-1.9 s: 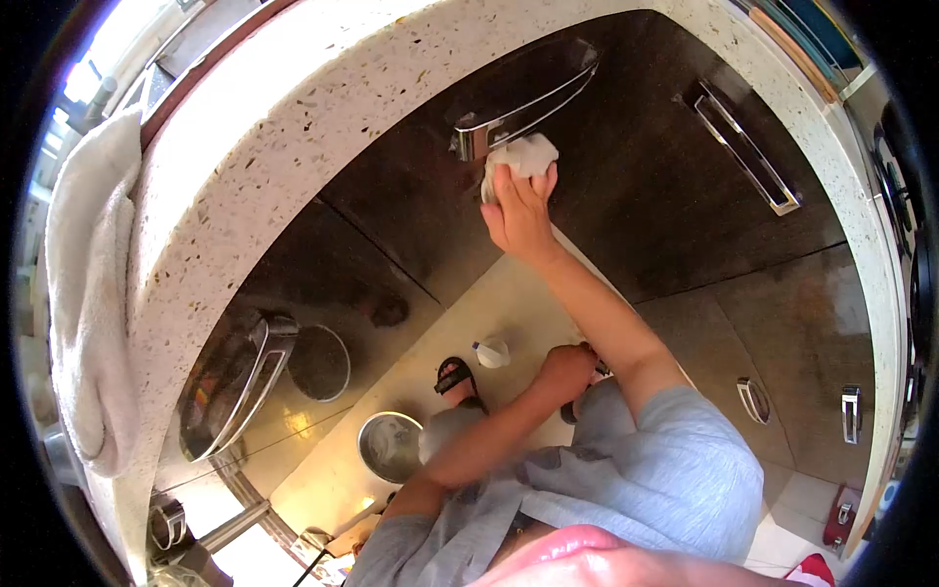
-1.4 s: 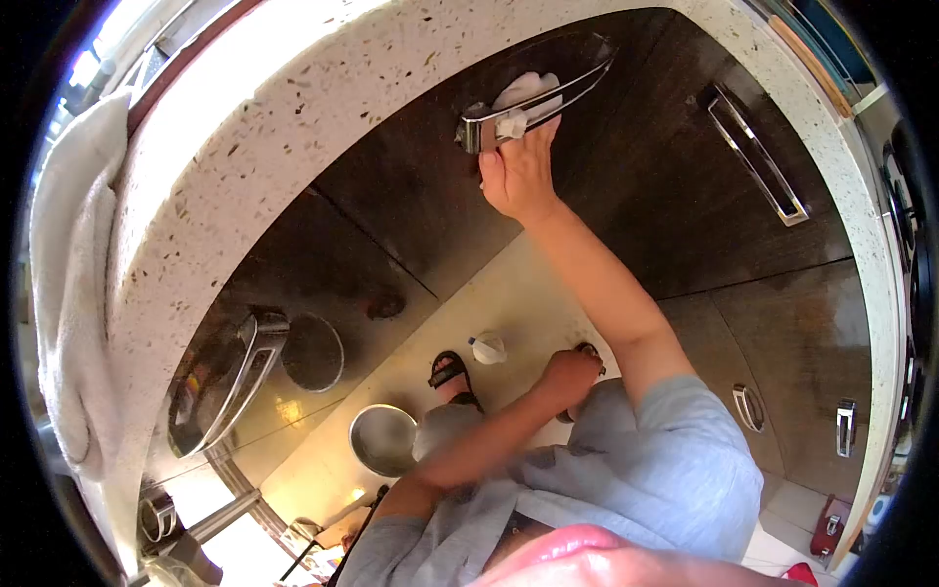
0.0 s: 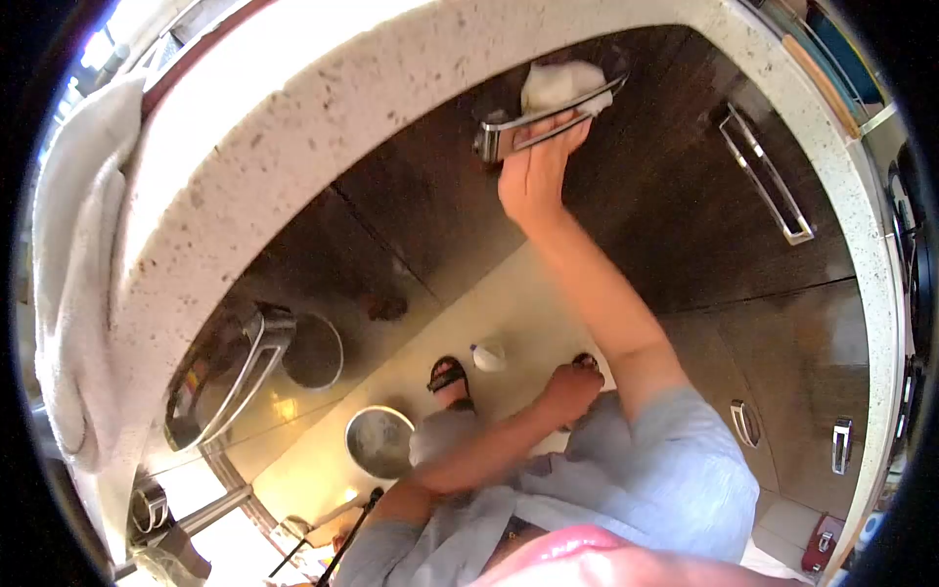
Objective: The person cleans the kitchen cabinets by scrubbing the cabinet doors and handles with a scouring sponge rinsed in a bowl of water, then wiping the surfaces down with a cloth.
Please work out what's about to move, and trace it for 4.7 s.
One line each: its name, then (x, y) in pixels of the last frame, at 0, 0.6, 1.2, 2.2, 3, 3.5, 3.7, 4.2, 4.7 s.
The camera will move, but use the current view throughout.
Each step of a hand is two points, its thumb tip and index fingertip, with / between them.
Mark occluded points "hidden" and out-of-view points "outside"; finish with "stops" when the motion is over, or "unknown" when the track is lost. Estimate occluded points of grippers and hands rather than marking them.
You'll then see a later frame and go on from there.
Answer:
white cleaning cloth: (563, 88) (596, 139) (438, 199) (591, 411) (534, 466) (434, 475) (395, 469) (382, 468) (383, 474)
steel wool scourer: hidden hidden hidden hidden hidden (365, 463) (348, 473) (324, 491) (324, 478)
small crumpled white wipe: hidden hidden hidden hidden hidden (378, 484) (365, 499) (349, 521) (354, 508)
left hand: (588, 395)/(588, 388) (575, 394)/(584, 378) (584, 383)/(587, 375) (398, 444)/(385, 429) (408, 437)/(397, 429) (360, 466)/(357, 469) (342, 480)/(340, 483) (321, 499)/(319, 503) (326, 490)/(323, 495)
right hand: (510, 134)/(531, 90) (552, 164)/(577, 136) (394, 260)/(393, 232) (606, 402)/(606, 389) (559, 459)/(552, 442) (450, 470)/(441, 446) (394, 461)/(388, 441) (376, 458)/(372, 446) (379, 466)/(371, 453)

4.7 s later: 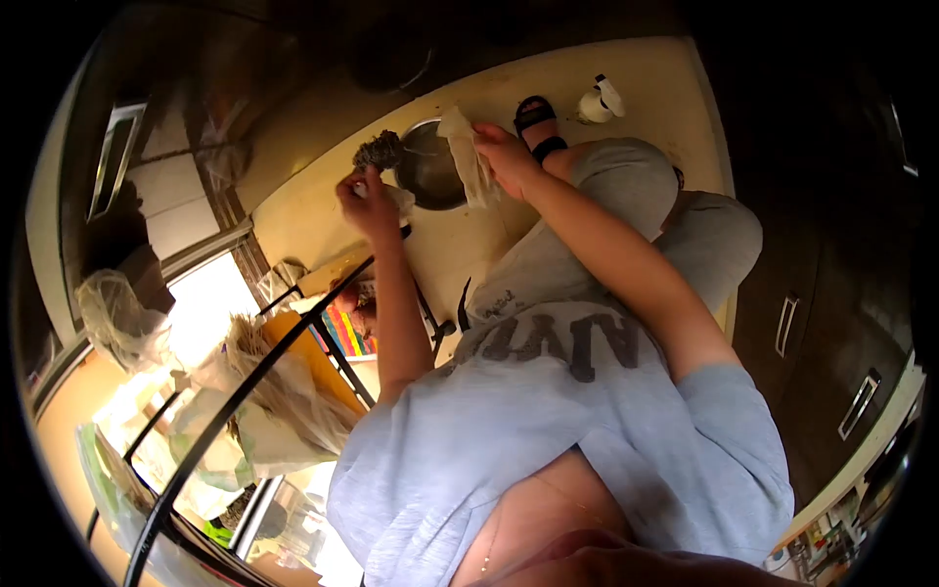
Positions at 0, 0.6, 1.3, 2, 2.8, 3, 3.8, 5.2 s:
white cleaning cloth: (467, 156) (498, 148) (679, 65) hidden outside hidden outside outside
steel wool scourer: (379, 151) (417, 173) (704, 19) hidden hidden hidden hidden hidden
small crumpled white wipe: (401, 203) (431, 206) (654, 14) (727, 73) hidden hidden hidden hidden
left hand: (374, 167)/(365, 178) (424, 179)/(413, 180) (697, 28)/outside (740, 80)/(736, 60) (702, 94)/(699, 88) (705, 100)/(703, 87) (702, 130)/(707, 116) (718, 152)/(716, 133)
right hand: (469, 140)/(461, 127) (511, 144)/(503, 133) (721, 37)/(714, 18) unknown

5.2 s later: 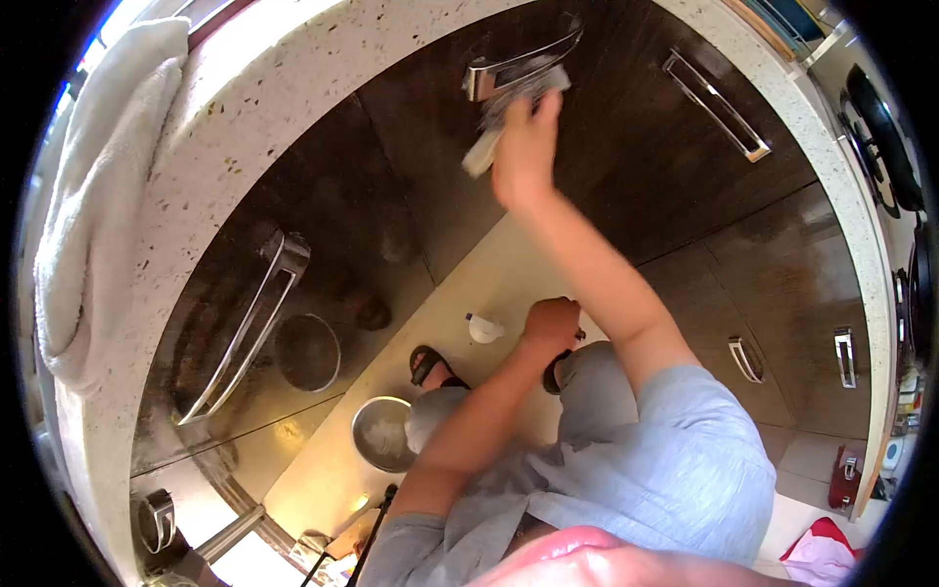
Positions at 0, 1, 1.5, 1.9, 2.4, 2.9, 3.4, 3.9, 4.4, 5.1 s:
white cleaning cloth: (486, 148) hidden hidden (586, 87) (540, 22) (517, 56) (492, 94) (466, 136) (451, 91) (485, 148)
steel wool scourer: (519, 92) (577, 22) (541, 33) (582, 22) (513, 47) (519, 40) (551, 30) (480, 66) (428, 141) (526, 104)
left hand: (579, 332)/(570, 314) (554, 313)/(553, 305) (556, 314)/(551, 301) (545, 307)/(538, 291) (548, 310)/(542, 297) (552, 313)/(549, 301) (550, 311)/(545, 299) (548, 313)/(541, 300) (537, 315)/(535, 306) (540, 320)/(536, 315)
right hand: (516, 98)/(534, 75) (571, 9)/(589, 11) (542, 20)/(563, 15) (561, 9)/(595, 1) (494, 61)/(518, 30) (503, 43)/(526, 21) (529, 24)/(549, 10) (432, 83)/(465, 54) (410, 154)/(427, 132) (518, 93)/(536, 89)

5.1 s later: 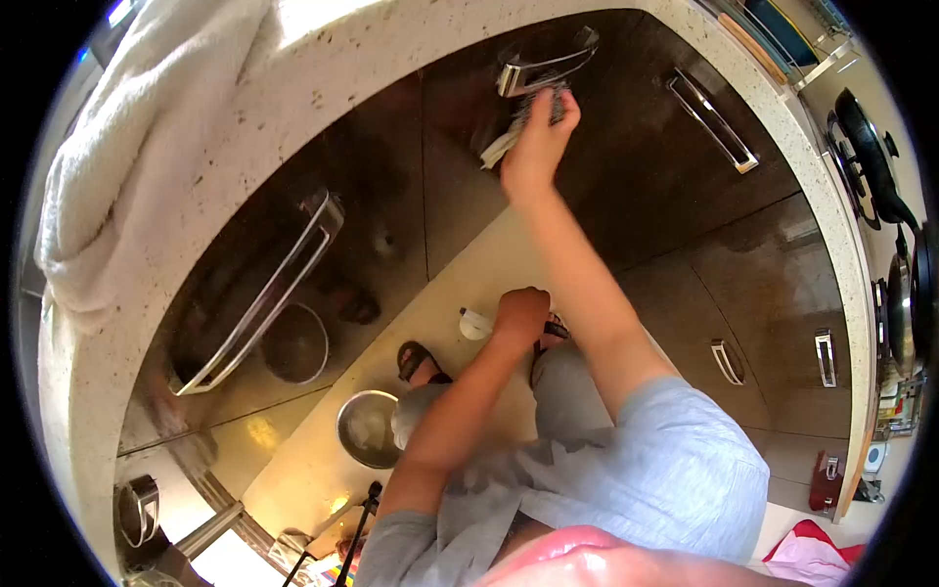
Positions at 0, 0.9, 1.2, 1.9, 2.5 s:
white cleaning cloth: (503, 142) (512, 159) (511, 153) (507, 170) (530, 165)
steel wool scourer: (544, 106) (550, 110) (553, 108) (549, 128) (529, 150)
left hand: (537, 313)/(533, 308) (556, 321)/(549, 310) (562, 311)/(555, 305) (553, 332)/(548, 329) (552, 328)/(562, 326)
right hand: (540, 94)/(553, 93) (535, 113)/(563, 102) (540, 108)/(560, 103) (542, 124)/(548, 124) (518, 151)/(527, 144)

